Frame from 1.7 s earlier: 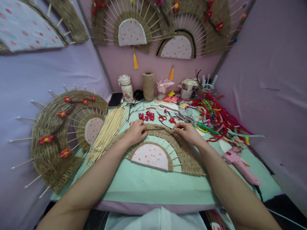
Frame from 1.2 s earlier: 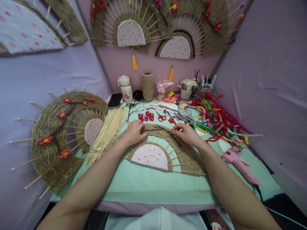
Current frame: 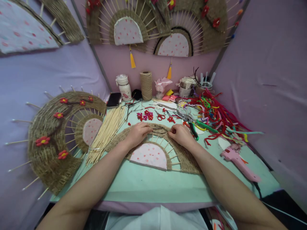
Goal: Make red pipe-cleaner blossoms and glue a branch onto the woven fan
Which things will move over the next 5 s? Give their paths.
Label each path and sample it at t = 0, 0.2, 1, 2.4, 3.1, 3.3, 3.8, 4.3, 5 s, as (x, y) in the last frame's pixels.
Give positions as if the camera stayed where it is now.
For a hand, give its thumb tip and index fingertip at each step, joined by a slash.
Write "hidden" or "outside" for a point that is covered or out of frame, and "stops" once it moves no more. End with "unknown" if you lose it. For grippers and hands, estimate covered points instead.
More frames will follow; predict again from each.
left hand: (151, 130)/(153, 131) (151, 130)/(153, 131) (152, 129)/(155, 130) (157, 131)/(158, 129) (144, 131)/(143, 129) (145, 131)/(143, 129) (147, 130)/(146, 130) (146, 129)/(146, 130) (143, 129)/(143, 130)
right hand: (170, 132)/(172, 135) (170, 132)/(171, 134) (172, 128)/(173, 131) (175, 127)/(174, 130) (175, 127)/(174, 129) (176, 127)/(175, 128) (175, 127)/(174, 128) stops

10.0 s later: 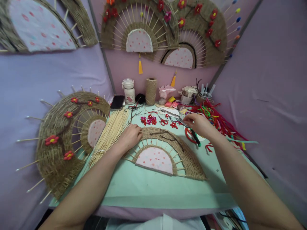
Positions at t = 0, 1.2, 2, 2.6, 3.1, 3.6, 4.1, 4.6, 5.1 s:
white semicircle card: (170, 111) (170, 111) (170, 111) (170, 111) (170, 111) (169, 111) (168, 102) (170, 104) (182, 94)
right hand: (185, 121)/(183, 123) (154, 131)/(154, 131) (173, 120)/(171, 121) (182, 118)/(180, 119) (184, 116)/(182, 117) (176, 113)/(175, 108) (179, 98)/(180, 98) (180, 103)/(183, 103) (195, 96)/(196, 98)

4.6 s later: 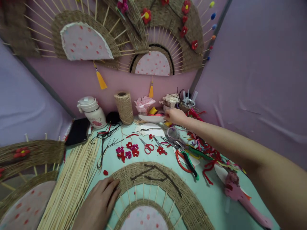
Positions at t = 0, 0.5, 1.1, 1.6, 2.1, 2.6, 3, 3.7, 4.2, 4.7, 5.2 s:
white semicircle card: (153, 118) (165, 108) (150, 119) (149, 126) stops
pile of colorful pipe cleaners: (201, 141) (201, 141) (201, 141) (204, 132) (220, 133) (217, 139) (207, 138) (212, 140) (212, 140) (215, 138) (219, 137)
right hand: (165, 119)/(167, 118) (181, 112)/(183, 114) (164, 124)/(166, 119) (192, 140)/(190, 140) (204, 129)/(199, 128) (196, 132)/(192, 130) (183, 125)/(183, 126) (186, 120)/(183, 120) (188, 123)/(185, 124) (207, 135)/(208, 139) (210, 132)/(209, 138)

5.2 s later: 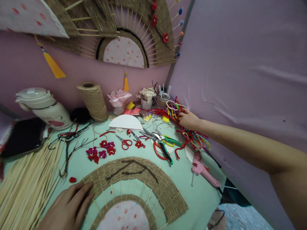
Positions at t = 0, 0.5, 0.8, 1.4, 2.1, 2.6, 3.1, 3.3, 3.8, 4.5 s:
white semicircle card: (126, 122) (126, 122) (126, 122) (126, 122) (124, 123) (132, 108) (147, 109) (145, 115) stops
pile of colorful pipe cleaners: (187, 126) (158, 128) stops
left hand: (89, 198)/(93, 187) (91, 196)/(93, 186) (92, 197)/(93, 185) (91, 197)/(94, 185) (92, 195)/(94, 185) (92, 194)/(94, 185) (92, 195)/(94, 186) (92, 194)/(95, 186) (91, 195)/(96, 187) (87, 201)/(92, 203)
right hand: (181, 123)/(181, 128) (159, 122)/(158, 124) (154, 126)/(152, 123) (164, 120)/(165, 120) (135, 129)/(138, 122) (144, 111)/(145, 110) (157, 109)/(158, 109) (157, 111)/(162, 109) (136, 126)/(138, 126) (137, 124)/(138, 125)

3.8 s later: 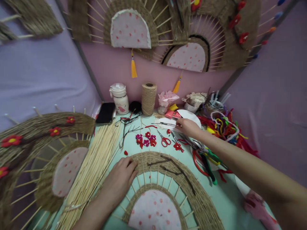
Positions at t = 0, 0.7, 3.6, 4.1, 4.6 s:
tangle of black cord: (127, 120) (127, 120) (120, 113) (121, 112) (119, 119)
left hand: (137, 168)/(139, 164) (135, 171)/(136, 174) (113, 120)/(115, 120) (117, 118)/(119, 119) (112, 125)/(115, 125)
right hand: (178, 126)/(178, 126) (178, 124)/(178, 126) (117, 109)/(119, 110) (117, 108)/(121, 109) unknown

